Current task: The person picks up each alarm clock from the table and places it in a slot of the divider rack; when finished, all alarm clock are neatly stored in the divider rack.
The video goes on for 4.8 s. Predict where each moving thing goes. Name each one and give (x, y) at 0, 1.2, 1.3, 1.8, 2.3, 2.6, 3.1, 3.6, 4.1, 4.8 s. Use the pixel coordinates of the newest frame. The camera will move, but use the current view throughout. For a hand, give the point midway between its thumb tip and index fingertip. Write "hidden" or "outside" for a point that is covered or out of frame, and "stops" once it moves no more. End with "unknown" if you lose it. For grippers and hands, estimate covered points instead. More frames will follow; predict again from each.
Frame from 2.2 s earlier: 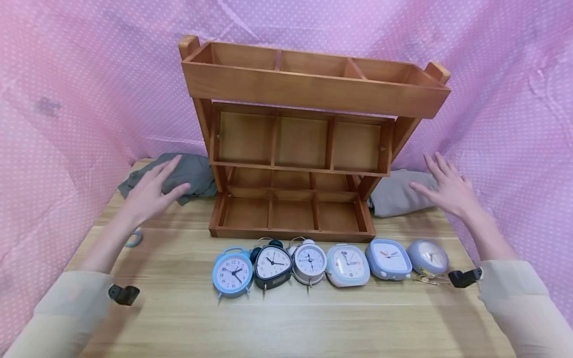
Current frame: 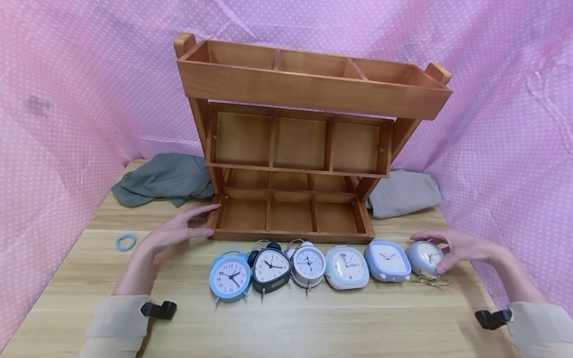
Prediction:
round lavender alarm clock with gold stand: (425, 260) (426, 259) (426, 260) (425, 259) (432, 243) (424, 227) (368, 218) (324, 209) (290, 200) (253, 199)
right hand: (426, 254) (426, 259) (427, 259) (427, 261) (433, 244) (423, 227) (366, 218) (320, 209) (285, 197) (245, 198)

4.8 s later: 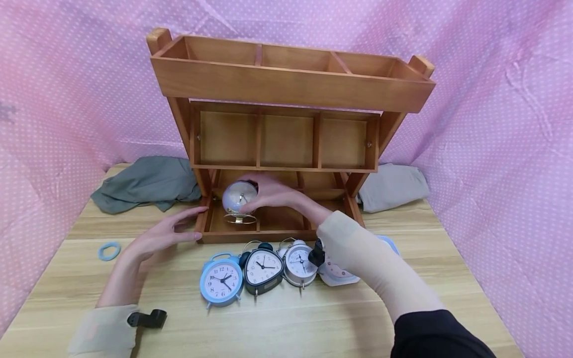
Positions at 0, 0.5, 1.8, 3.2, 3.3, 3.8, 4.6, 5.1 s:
round lavender alarm clock with gold stand: (241, 200) (235, 204) (234, 211) stops
right hand: (233, 199) (227, 204) (227, 211) (226, 211) (227, 211) (250, 208) (351, 221) (383, 236)

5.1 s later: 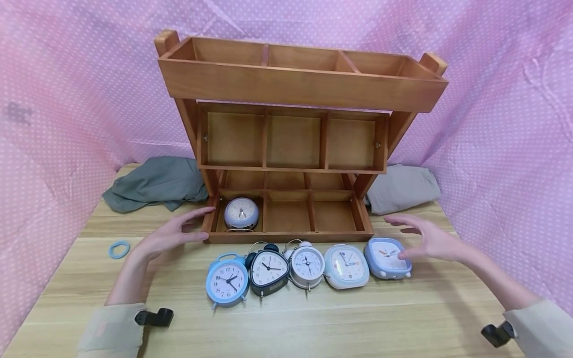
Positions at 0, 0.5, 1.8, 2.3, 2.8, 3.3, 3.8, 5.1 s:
square periwinkle blue alarm clock: (389, 258) (388, 258) (387, 258) (388, 258) (398, 254) (369, 230) (325, 212) (292, 203)
right hand: (392, 239) (393, 258) (390, 263) (390, 263) (401, 257) (371, 231) (325, 214) (291, 204)

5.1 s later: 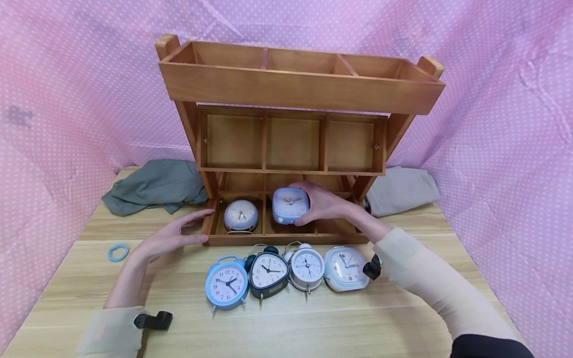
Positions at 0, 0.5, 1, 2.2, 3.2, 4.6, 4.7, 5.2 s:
square periwinkle blue alarm clock: (291, 205) (288, 208) (287, 210) stops
right hand: (290, 206) (287, 209) (286, 212) (284, 216) (285, 217) (284, 216) (285, 216) (290, 210)

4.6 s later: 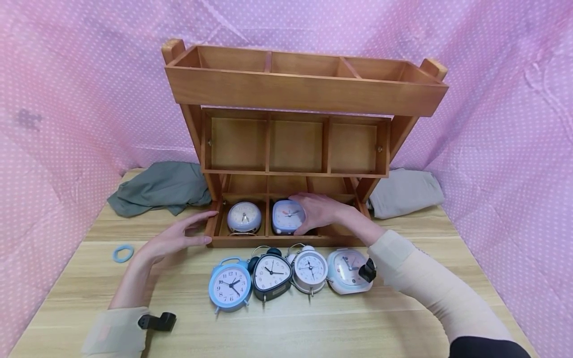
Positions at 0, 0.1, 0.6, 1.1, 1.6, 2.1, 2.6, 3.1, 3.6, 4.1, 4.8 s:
pale blue-white rounded square alarm clock: (349, 271) (349, 271) (349, 271) (349, 271) (349, 271) (349, 271) (349, 270) (350, 271) (349, 271) (349, 271) (357, 258)
right hand: (288, 218) (288, 218) (294, 212) (323, 225) (340, 248) (345, 266) (347, 277) (347, 278) (346, 277) (346, 277) (356, 263)

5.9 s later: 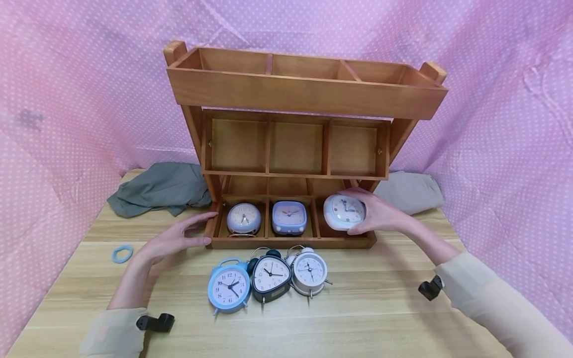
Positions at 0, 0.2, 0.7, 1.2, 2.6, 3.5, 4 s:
pale blue-white rounded square alarm clock: (345, 212) (343, 211) (337, 213) (337, 216) stops
right hand: (343, 215) (340, 214) (335, 216) (335, 218) (335, 220) stops

